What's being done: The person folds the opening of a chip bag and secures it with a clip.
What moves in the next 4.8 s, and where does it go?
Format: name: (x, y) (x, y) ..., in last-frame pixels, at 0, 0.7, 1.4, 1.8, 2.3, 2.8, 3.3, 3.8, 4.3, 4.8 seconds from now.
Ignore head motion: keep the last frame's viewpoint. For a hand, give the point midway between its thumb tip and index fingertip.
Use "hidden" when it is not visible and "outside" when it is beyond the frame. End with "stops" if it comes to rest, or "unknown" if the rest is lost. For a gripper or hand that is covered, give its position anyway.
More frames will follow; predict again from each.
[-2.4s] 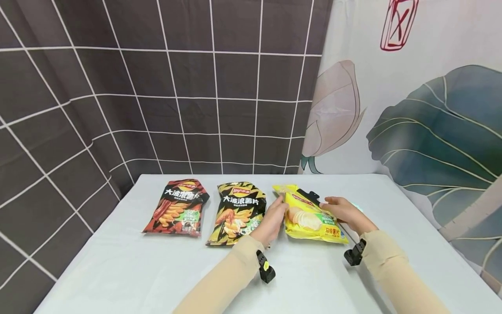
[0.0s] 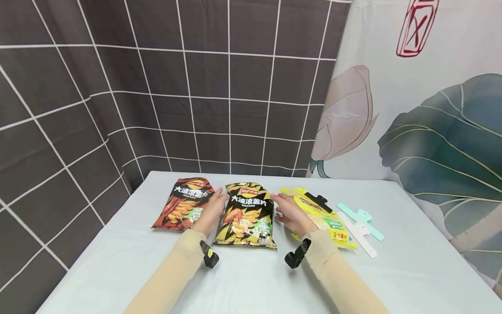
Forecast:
black and yellow striped chip bag: (248, 215) (248, 214) (248, 214) (248, 214) (252, 214) (261, 217) (270, 227) (276, 235) (278, 241) (277, 241)
left hand: (227, 193) (231, 198) (233, 199) (233, 199) (236, 196) (244, 200) (252, 209) (255, 219) (258, 227) (255, 223)
right hand: (279, 196) (273, 207) (269, 205) (271, 205) (276, 204) (287, 208) (297, 218) (303, 227) (304, 234) (304, 232)

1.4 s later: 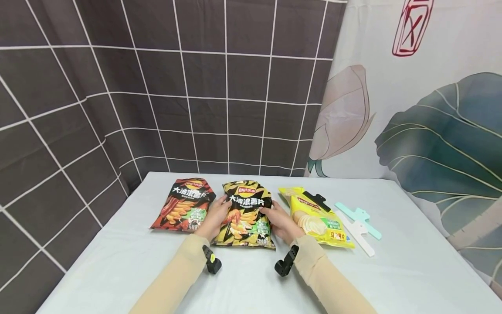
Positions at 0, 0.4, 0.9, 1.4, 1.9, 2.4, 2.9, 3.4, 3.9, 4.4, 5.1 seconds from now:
black and yellow striped chip bag: (246, 214) (247, 214) (250, 213) (259, 217) (269, 226) (274, 234) (276, 240) stops
left hand: (231, 199) (231, 199) (234, 196) (243, 200) (250, 209) (254, 218) (256, 226) (253, 222) (250, 209) (252, 197) (262, 195)
right hand: (268, 205) (269, 204) (274, 203) (285, 207) (295, 217) (301, 227) (303, 233) (303, 231) (307, 224) (309, 219) (310, 219)

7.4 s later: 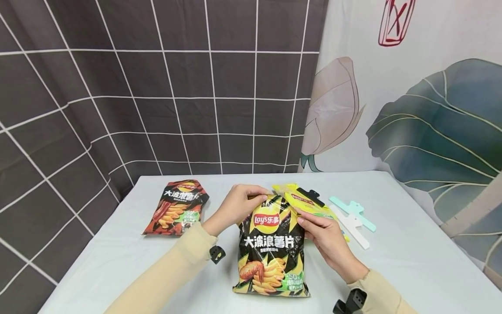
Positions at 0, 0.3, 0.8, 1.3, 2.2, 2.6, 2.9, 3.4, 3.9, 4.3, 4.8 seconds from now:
left hand: (273, 197) (273, 198) (271, 203) (270, 205) (270, 206) stops
right hand: (300, 216) (301, 217) (300, 220) (301, 222) (298, 222) (298, 222) (298, 223) (298, 222) (309, 221) (326, 209) (344, 205)

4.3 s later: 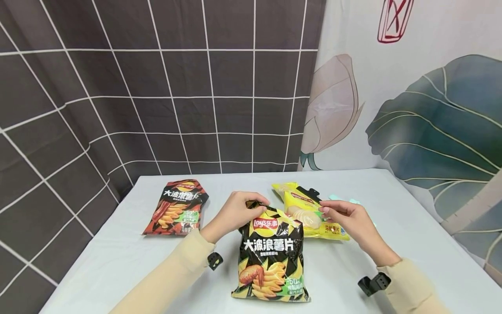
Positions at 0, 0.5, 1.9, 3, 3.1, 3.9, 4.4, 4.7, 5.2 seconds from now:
white bag clip: (351, 223) (351, 223) (350, 225) (354, 224) (355, 222) (339, 211) (321, 210) (315, 212) (304, 213)
right hand: (326, 208) (344, 204) (359, 216) (360, 212) (360, 211) (342, 199) (325, 199) (318, 199) (308, 200)

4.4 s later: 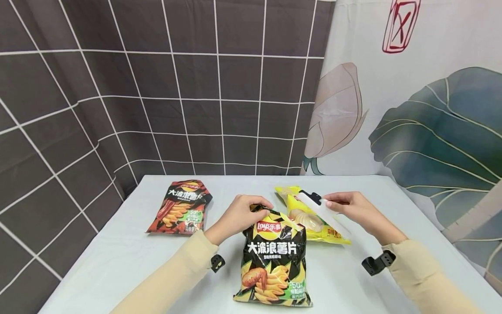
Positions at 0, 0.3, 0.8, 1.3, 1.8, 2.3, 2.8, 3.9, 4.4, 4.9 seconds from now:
white bag clip: (324, 212) (318, 214) (308, 214) (302, 215) (298, 217) (293, 217) (292, 218) (286, 223) stops
left hand: (275, 212) (275, 211) (274, 211) (273, 210) (272, 208) (272, 207) (273, 207) (271, 209) (267, 209) (264, 209)
right hand: (328, 202) (320, 202) (311, 203) (306, 203) (302, 205) (299, 205) (295, 206) (287, 210) (292, 225) (293, 238)

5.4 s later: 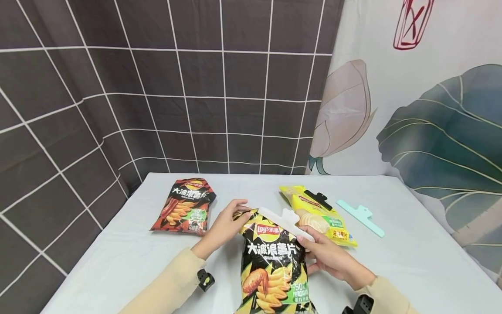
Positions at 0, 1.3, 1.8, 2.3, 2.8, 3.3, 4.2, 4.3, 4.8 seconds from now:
black and yellow striped chip bag: (273, 260) (265, 244) (257, 219) (254, 209) (254, 206) (253, 212) stops
white bag clip: (287, 222) (280, 207) (274, 188) (270, 181) (269, 180) (267, 189) stops
left hand: (252, 208) (242, 205) (236, 196) (234, 187) (235, 186) (238, 195) (231, 197) (228, 196) (198, 185)
right hand: (298, 236) (292, 217) (286, 200) (282, 190) (282, 193) (277, 200) (275, 201) (273, 199) (250, 193)

